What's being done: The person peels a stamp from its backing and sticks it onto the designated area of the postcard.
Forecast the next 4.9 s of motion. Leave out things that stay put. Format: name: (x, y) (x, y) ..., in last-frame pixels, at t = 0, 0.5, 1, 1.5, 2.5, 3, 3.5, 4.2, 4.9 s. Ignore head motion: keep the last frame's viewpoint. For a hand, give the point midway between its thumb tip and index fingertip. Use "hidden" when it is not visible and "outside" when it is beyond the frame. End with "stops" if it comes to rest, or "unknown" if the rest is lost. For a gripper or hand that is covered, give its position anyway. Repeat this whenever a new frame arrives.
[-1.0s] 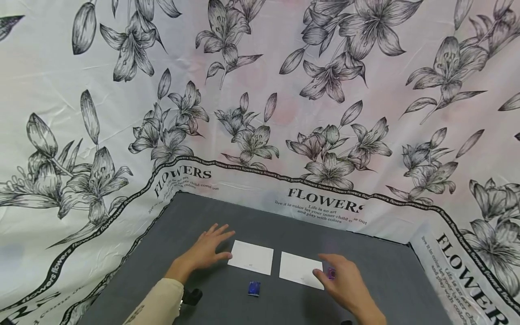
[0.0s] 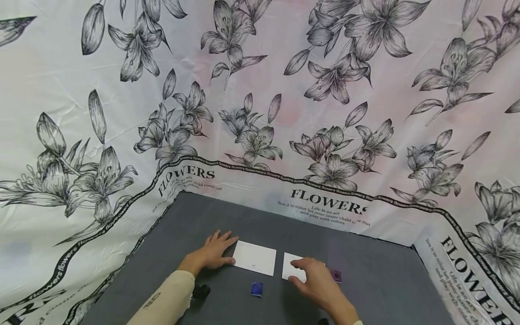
blue postage stamp: (257, 289) (257, 289) (257, 289) (257, 289) (257, 289) (258, 287) (257, 283) (258, 280) (259, 275)
left hand: (242, 248) (243, 250) (243, 249) (243, 249) (243, 250) (242, 249) (243, 249) (243, 245) (258, 254)
right hand: (294, 269) (283, 275) (274, 280) (265, 284) (268, 283) (269, 282) (268, 279) (269, 275) (270, 272)

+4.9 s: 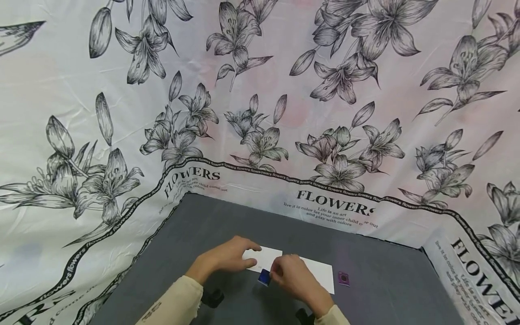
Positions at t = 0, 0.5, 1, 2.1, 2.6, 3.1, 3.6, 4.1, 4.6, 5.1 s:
left hand: (264, 256) (269, 270) (268, 268) (270, 270) stops

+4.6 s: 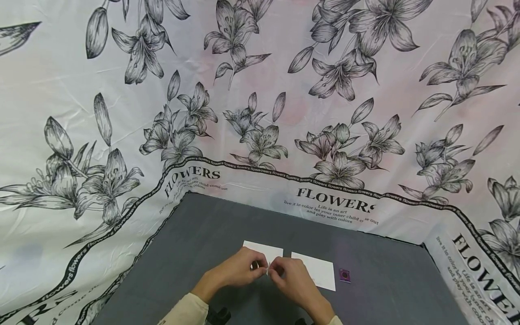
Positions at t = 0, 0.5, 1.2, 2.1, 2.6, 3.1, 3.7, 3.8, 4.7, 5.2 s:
blue postage stamp: (267, 271) (268, 270) (268, 268) (266, 265) (262, 260) stops
white stamp backing paper: hidden hidden (271, 269) (272, 269) (271, 271) (265, 279) (258, 286) (258, 287) (263, 292) (260, 293)
left hand: (270, 271) (270, 271) (269, 270) (266, 268) (261, 262) stops
right hand: (274, 270) (275, 270) (276, 269) (280, 268) (280, 270) (272, 278) (267, 286) (267, 287) (274, 291) (276, 291)

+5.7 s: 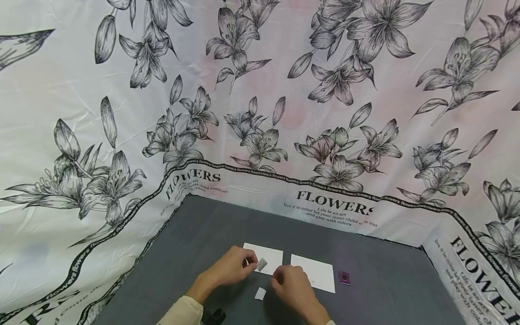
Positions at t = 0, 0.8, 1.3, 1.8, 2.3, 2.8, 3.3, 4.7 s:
blue postage stamp: (262, 265) (263, 267) (263, 270) (263, 270) (264, 270) (265, 269) (265, 270) (274, 251)
left hand: (261, 265) (263, 268) (266, 271) (267, 272) (269, 269) (267, 266) (265, 264) (275, 246)
right hand: (276, 280) (271, 270) (268, 272) (268, 273) (270, 270) (272, 267) (274, 267) (283, 249)

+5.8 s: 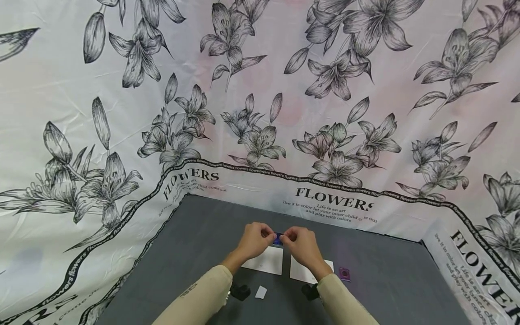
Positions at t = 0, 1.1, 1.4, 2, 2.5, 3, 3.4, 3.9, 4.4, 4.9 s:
blue postage stamp: (278, 239) (277, 249) (277, 251) stops
left hand: (279, 235) (279, 245) (278, 247) (277, 249) stops
right hand: (286, 238) (286, 249) (286, 250) (285, 252) (287, 253) (283, 250) (283, 251) stops

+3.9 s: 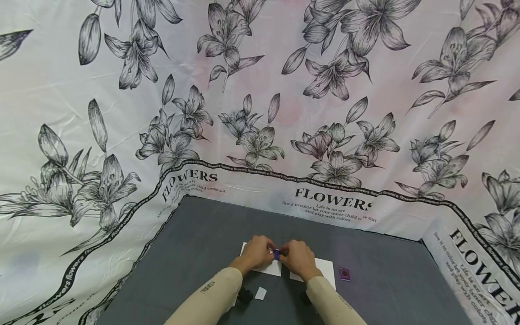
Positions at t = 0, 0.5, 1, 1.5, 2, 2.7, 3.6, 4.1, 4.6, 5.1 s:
left hand: (278, 252) (277, 252) (277, 252) (277, 252) (276, 252) (275, 240) (296, 246) (298, 260) stops
right hand: (283, 253) (283, 254) (284, 255) (284, 255) (284, 255) (292, 246) (312, 238) (321, 243) (327, 246) (331, 248)

